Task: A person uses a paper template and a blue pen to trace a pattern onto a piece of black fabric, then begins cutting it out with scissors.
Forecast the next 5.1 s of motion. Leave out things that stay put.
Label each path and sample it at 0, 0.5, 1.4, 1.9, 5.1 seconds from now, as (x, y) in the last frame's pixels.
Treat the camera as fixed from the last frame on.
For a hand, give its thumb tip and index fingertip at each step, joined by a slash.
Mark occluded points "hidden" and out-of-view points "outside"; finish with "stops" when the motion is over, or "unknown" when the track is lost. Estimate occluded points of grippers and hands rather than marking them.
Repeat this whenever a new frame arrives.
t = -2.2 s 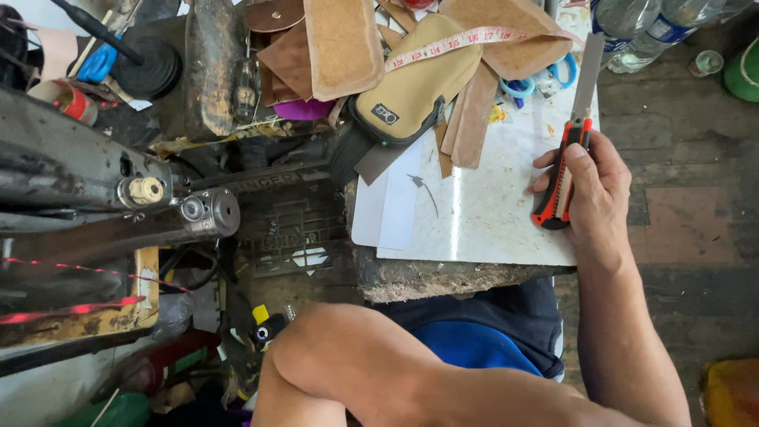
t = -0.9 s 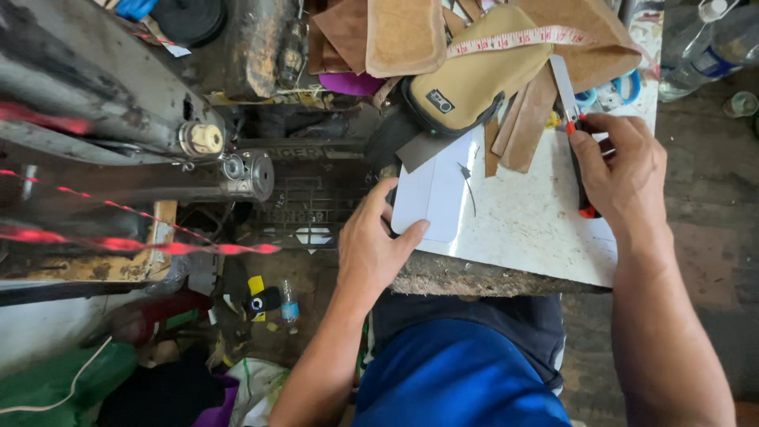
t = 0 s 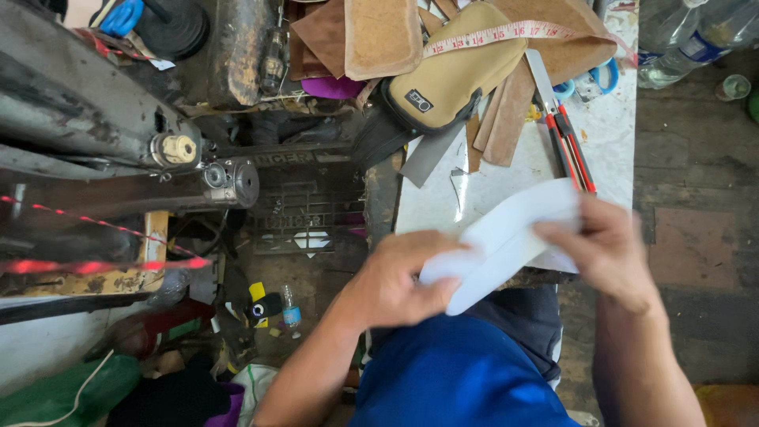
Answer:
white paper template: (504, 243) (588, 141) (553, 139) (487, 189) hidden
black fabric piece: (172, 397) (172, 397) (172, 397) (172, 397) outside
left hand: (454, 282)/(475, 257) (484, 162)/(494, 164) (340, 368)/(339, 373) (366, 309)/(373, 315) outside
right hand: (544, 234)/(551, 218) (622, 164)/(625, 155) (599, 146)/(613, 135) (524, 180)/(528, 171) (365, 278)/(369, 264)

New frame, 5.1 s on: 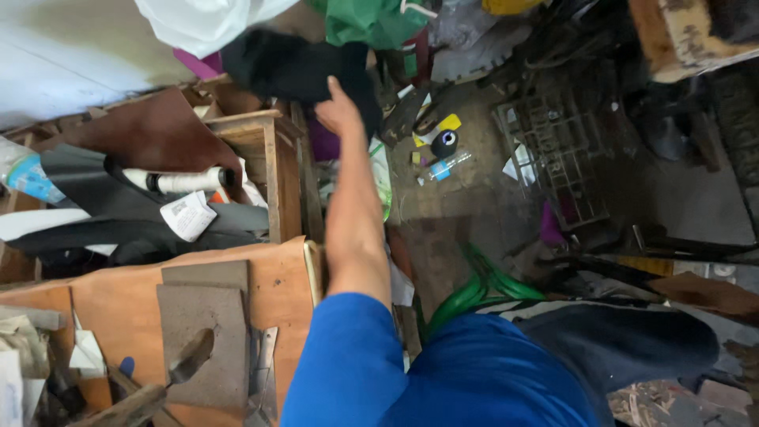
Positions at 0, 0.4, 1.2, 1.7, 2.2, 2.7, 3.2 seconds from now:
black fabric piece: (302, 74) (460, 100) hidden outside outside outside outside
left hand: (328, 80)/(330, 105) (548, 129)/(514, 107) unknown
right hand: (637, 299)/(628, 287) outside outside outside outside outside outside

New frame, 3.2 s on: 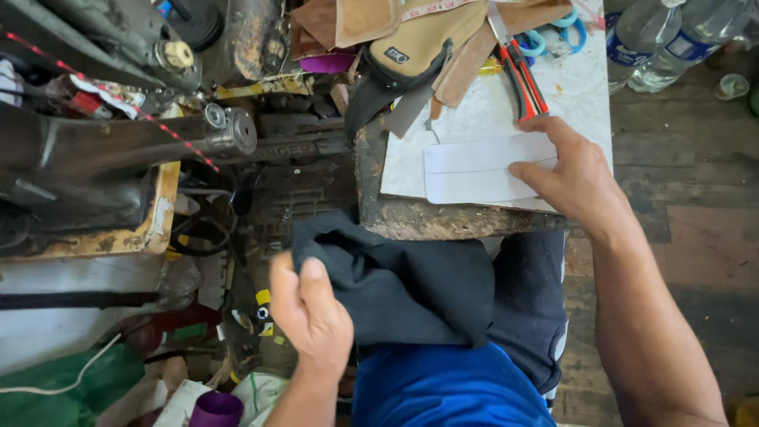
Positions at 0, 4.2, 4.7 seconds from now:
black fabric piece: (397, 285) (345, 271) (459, 267)
left hand: (310, 273)/(319, 269) (117, 277)/(121, 267) (430, 260)/(400, 181)
right hand: (520, 177)/(522, 138) (555, 199)/(570, 216) (506, 226)/(508, 230)

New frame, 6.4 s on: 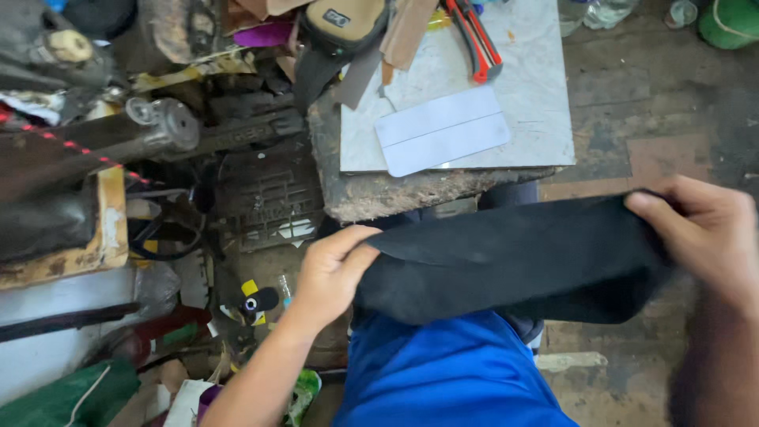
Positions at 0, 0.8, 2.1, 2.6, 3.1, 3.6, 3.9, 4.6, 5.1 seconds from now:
white paper template: (442, 130) (442, 130) (442, 130) (426, 156) (434, 159) (453, 139) outside (616, 140) (716, 69)
black fabric piece: (510, 261) (442, 144) (466, 190) (474, 198) (481, 205) (494, 162) (467, 96) (458, 136) (487, 151)
left hand: (377, 251)/(389, 245) (355, 157)/(339, 122) (429, 179)/(433, 128) (371, 143)/(399, 113) (348, 116)/(336, 136) (448, 190)/(458, 182) (363, 53)/(365, 53) (354, 59)/(356, 66) (375, 115)/(371, 117)
right hand: (695, 198)/(704, 200) (491, 50)/(518, 40) (454, 167)/(477, 141) (461, 181)/(446, 129) (462, 185)/(456, 133) (472, 147)/(480, 139) outside (633, 145)/(635, 149) (742, 70)/(746, 63)

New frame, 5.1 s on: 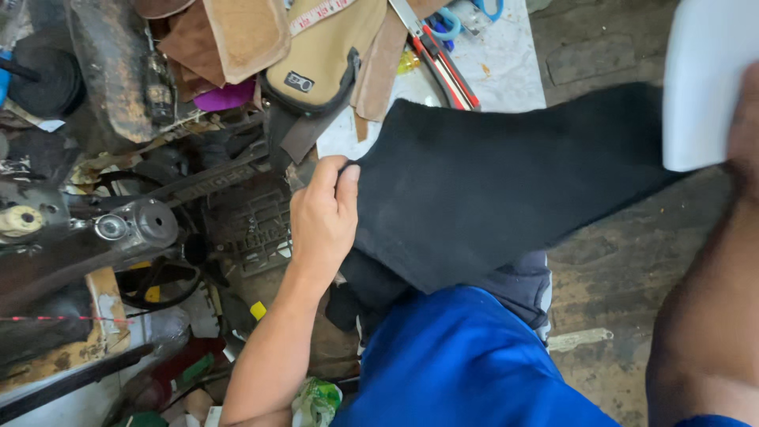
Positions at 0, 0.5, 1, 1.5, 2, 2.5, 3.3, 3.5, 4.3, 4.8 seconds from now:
red and black utility knife: (440, 64) (440, 64) (440, 64) (426, 50) (436, 44) stops
white paper template: (706, 83) (580, 129) (450, 177) (443, 175) (442, 173) (435, 167) (420, 161) (421, 160) (424, 164) (430, 165)
black fabric piece: (474, 190) (462, 182) (440, 210) (440, 210) (440, 210) (440, 210) (440, 210) (440, 210) (437, 209) (446, 213)
left hand: (355, 180)/(350, 178) (358, 178)/(349, 177) (379, 201)/(371, 184) (432, 226)/(407, 188) (424, 213)/(402, 175) (384, 198)/(376, 177) (353, 194)/(359, 184) (354, 195)/(359, 183) (362, 166)/(370, 155) (379, 168)/(371, 141)

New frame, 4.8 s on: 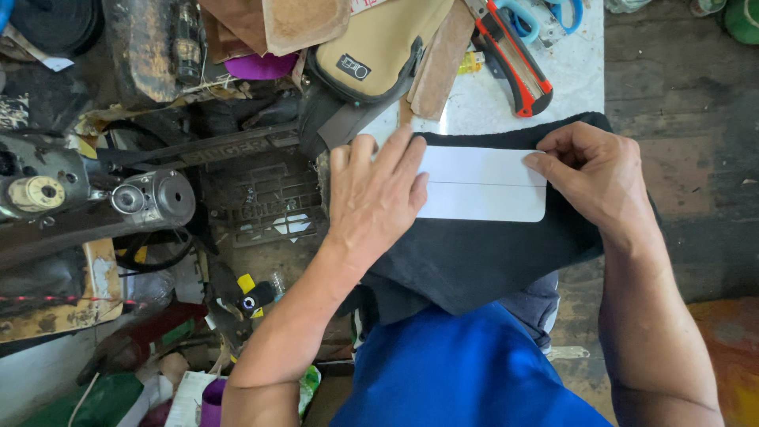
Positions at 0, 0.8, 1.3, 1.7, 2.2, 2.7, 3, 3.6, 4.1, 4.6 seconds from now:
black fabric piece: (480, 235) (501, 230) stops
blue pen: (513, 31) (513, 31) (513, 31) (513, 31) (513, 31) (513, 31) (513, 31) (547, 63) (681, 109) (624, 93)
left hand: (423, 180)/(421, 150) (429, 226)/(421, 209) (428, 225)/(425, 214) (437, 223)/(426, 219) (483, 217)/(501, 195) (489, 222)/(512, 182) (489, 223)/(510, 184) (492, 222)/(509, 186) (494, 225)/(514, 192) (495, 227)/(514, 191)
right hand: (533, 165)/(543, 166) (530, 158)/(544, 160) (531, 157)/(545, 160) (531, 156)/(544, 158) (533, 159)/(535, 152) (549, 133)/(561, 147) (535, 78)/(543, 70) (580, 102)/(594, 118) (748, 100)/outside (590, 120)/(599, 130)

